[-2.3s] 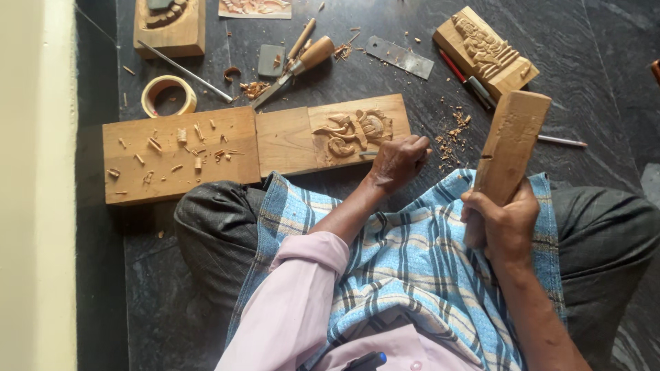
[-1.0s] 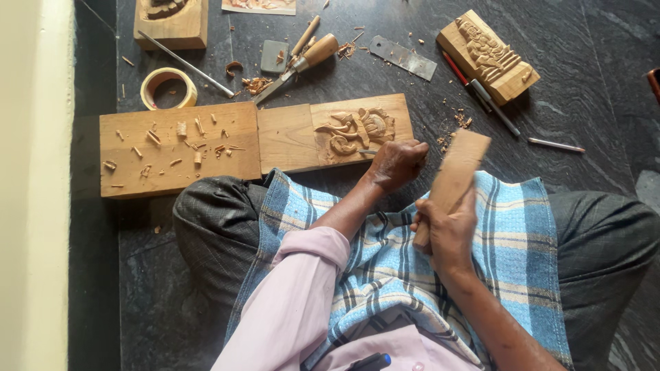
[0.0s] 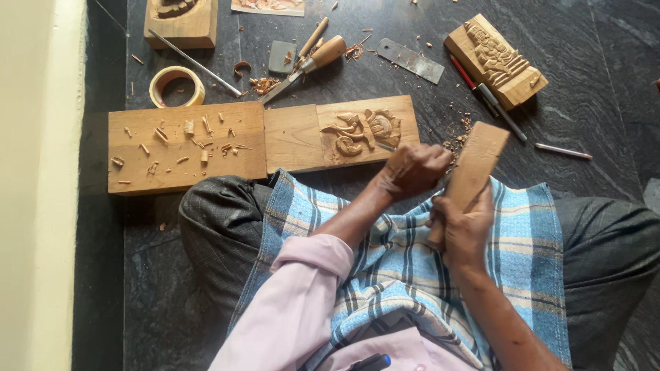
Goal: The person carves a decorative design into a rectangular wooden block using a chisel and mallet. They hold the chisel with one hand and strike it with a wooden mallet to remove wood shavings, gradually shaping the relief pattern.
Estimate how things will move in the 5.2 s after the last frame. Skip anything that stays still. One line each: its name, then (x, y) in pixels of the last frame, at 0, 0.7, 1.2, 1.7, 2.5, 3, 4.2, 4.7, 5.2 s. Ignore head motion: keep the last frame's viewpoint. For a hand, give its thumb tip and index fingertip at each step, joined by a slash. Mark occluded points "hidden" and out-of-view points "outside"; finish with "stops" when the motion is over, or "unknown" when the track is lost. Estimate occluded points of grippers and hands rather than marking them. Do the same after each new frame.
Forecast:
flat wooden mallet: (469, 180) (465, 178) (458, 181) (453, 182) (467, 179) (454, 175) (462, 175) (461, 170) (451, 170)
thin steel carving chisel: (394, 150) (380, 152) (378, 154) (377, 154) (386, 156) (379, 153) (387, 152) (376, 152) (375, 153)
left hand: (442, 159)/(435, 162) (425, 153)/(424, 154) (423, 154)/(421, 153) (422, 151)/(422, 151) (436, 159)/(432, 162) (426, 149)/(424, 149) (429, 153)/(429, 155) (427, 147)/(420, 151) (430, 153)/(421, 159)
right hand: (438, 197)/(467, 169) (430, 202)/(465, 169) (424, 202)/(456, 169) (420, 203)/(451, 167) (438, 194)/(460, 175) (424, 199)/(457, 163) (430, 196)/(468, 160) (430, 200)/(479, 162) (422, 201)/(472, 163)

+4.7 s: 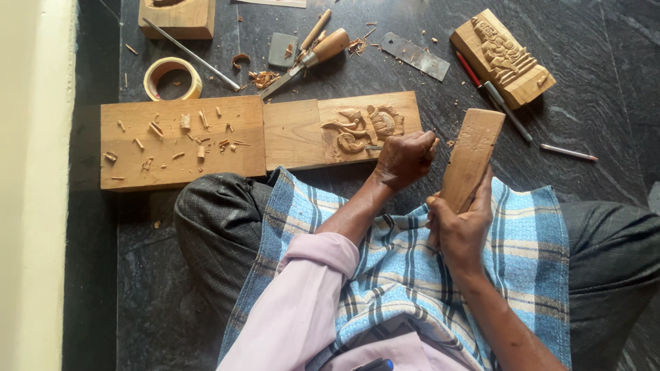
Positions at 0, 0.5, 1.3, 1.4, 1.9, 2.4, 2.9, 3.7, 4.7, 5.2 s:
flat wooden mallet: (468, 168) (458, 168) (474, 174) (474, 178) (452, 178) (467, 166) (443, 178) (452, 173) (450, 174) (444, 173)
left hand: (433, 143)/(426, 147) (436, 150)/(426, 155) (433, 152)/(429, 154) (434, 155)/(428, 156) (437, 154)/(429, 155) (434, 141)/(426, 144) (431, 158)/(424, 155) (427, 155)/(423, 155) (429, 154)/(424, 149) (427, 149)/(424, 149)
right hand: (435, 198)/(486, 161) (427, 199)/(480, 161) (438, 205)/(496, 167) (433, 205)/(487, 168) (423, 203)/(469, 165) (431, 195)/(478, 156) (414, 204)/(464, 171) (418, 199)/(465, 166) stops

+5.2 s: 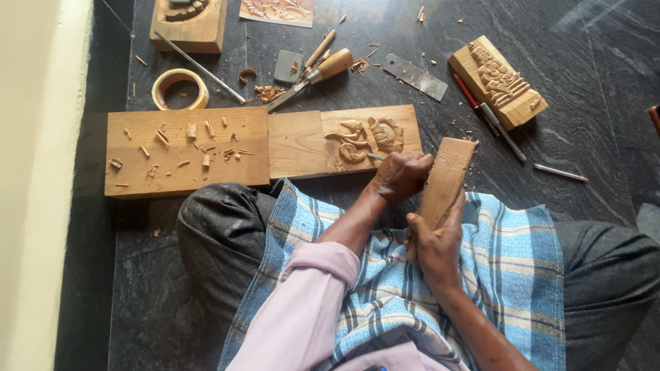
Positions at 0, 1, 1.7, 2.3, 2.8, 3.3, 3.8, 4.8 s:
right hand: (415, 215)/(464, 184) (415, 214)/(456, 182) (419, 210)/(456, 182) (414, 215)/(449, 186) (420, 211)/(455, 185) (414, 215)/(460, 184) (410, 214)/(457, 181) (414, 209)/(460, 176)

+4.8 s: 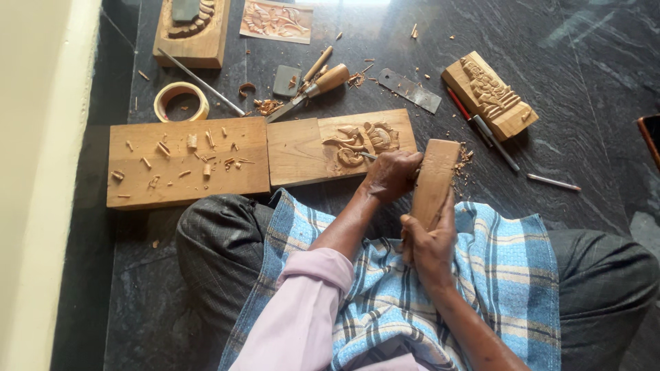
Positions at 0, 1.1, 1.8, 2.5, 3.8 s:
flat wooden mallet: (432, 196) (432, 188) (449, 153) (440, 150) (446, 153)
left hand: (415, 168)/(414, 166) (413, 157)/(411, 158) (410, 147)/(409, 145) (404, 148)/(407, 147) (400, 153)/(403, 149)
right hand: (409, 216)/(453, 184) (410, 212)/(454, 179) (439, 188)/(462, 148) (429, 185)/(451, 141) (437, 184)/(457, 145)

